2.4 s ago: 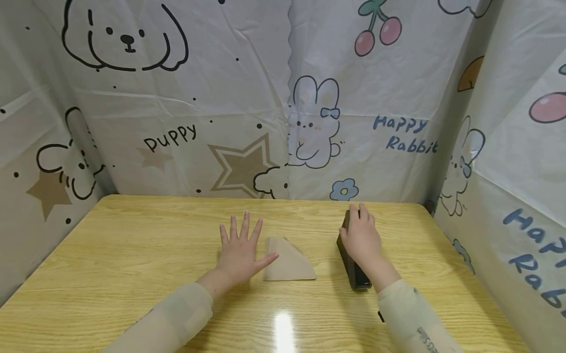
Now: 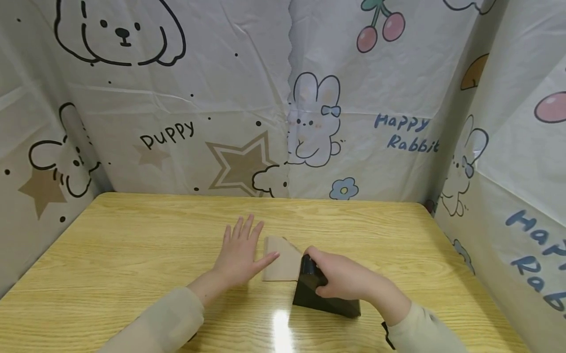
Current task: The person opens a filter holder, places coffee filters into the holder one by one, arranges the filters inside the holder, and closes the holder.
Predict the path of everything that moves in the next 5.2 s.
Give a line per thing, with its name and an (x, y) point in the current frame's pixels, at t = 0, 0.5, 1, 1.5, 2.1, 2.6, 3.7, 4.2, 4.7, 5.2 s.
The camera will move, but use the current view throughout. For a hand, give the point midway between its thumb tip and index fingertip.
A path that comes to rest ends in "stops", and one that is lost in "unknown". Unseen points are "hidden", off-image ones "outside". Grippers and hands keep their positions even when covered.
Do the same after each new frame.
black filter holder with translucent lid: (317, 292) (306, 288) (302, 283) (301, 280) (298, 277) (297, 279) (295, 278) (291, 276) (286, 276) (282, 275)
left hand: (265, 235) (271, 233) (276, 249) (282, 259) (282, 261) (280, 260) (275, 263) (270, 262) (263, 263) (258, 262)
right hand: (303, 273) (293, 268) (289, 263) (287, 261) (287, 259) (282, 258) (289, 256) (292, 254) stops

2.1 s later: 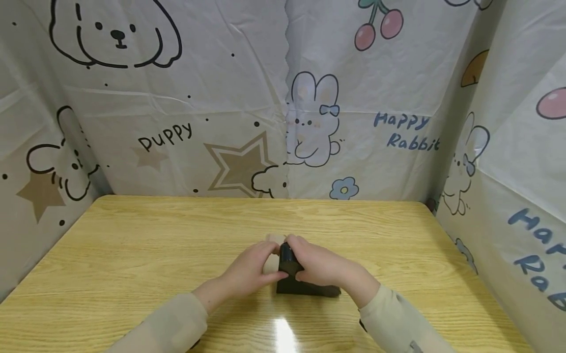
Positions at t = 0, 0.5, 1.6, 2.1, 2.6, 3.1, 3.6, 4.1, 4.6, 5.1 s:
black filter holder with translucent lid: (297, 278) (296, 281) (294, 280) (291, 278) (285, 278) (281, 277) (278, 276) (278, 276) (273, 276) (269, 275)
left hand: (281, 263) (279, 262) (274, 265) (269, 264) (262, 264) (257, 264) (253, 263) (261, 260) (254, 261) (249, 260)
right hand: (286, 260) (281, 260) (288, 258) (291, 255) (291, 254) (294, 255) (296, 253) (292, 254) (292, 253) (291, 248)

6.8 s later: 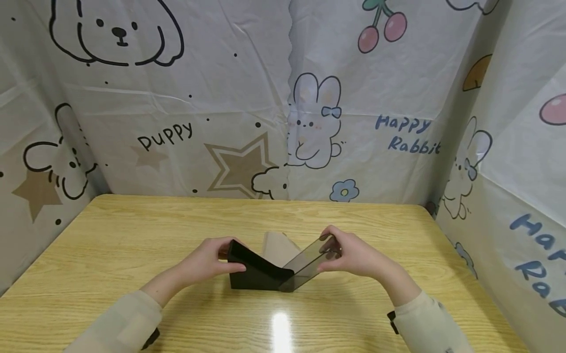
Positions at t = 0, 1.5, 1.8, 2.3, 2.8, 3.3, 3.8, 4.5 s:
brown paper coffee filter: (281, 251) (283, 250) (289, 250) (313, 248) (338, 257) (351, 269) stops
right hand: (310, 252) (301, 264) (307, 263) (328, 259) (349, 266) (362, 277) (354, 259) (355, 255)

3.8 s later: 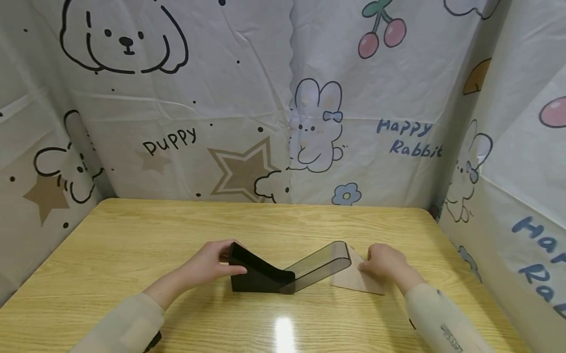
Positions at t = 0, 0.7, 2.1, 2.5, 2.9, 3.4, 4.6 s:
brown paper coffee filter: (355, 273) (355, 271) (367, 214) (355, 206) (342, 205) (318, 210) (280, 234)
right hand: (356, 262) (358, 258) (374, 211) (363, 204) (352, 203) (328, 207) (289, 230)

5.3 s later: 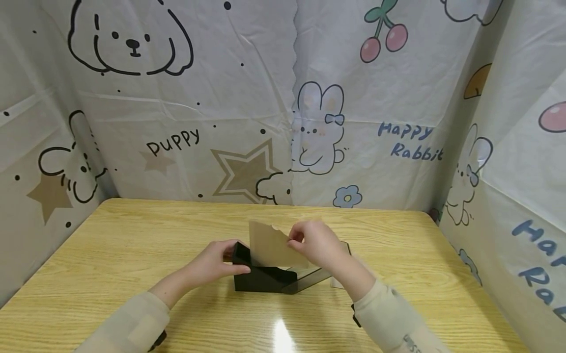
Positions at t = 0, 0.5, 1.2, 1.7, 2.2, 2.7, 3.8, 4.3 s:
brown paper coffee filter: (272, 248) (269, 254) (267, 257) (266, 259) (265, 262) stops
brown paper coffee filter: (338, 283) (338, 283) (338, 283) (338, 283) (338, 283) (338, 283) (356, 275) (357, 273)
right hand: (283, 242) (279, 249) (276, 252) (275, 254) (274, 258) (275, 256) (355, 262) (357, 259)

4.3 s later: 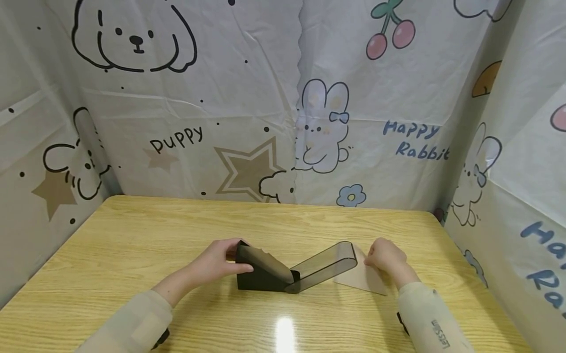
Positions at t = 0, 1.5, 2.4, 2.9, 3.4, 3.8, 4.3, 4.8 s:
brown paper coffee filter: (360, 273) (368, 258) (370, 259) (378, 252) (381, 232) (378, 219) (366, 209) (340, 208)
right hand: (360, 259) (370, 244) (372, 244) (374, 234) (382, 219) (382, 208) (376, 199) (351, 200)

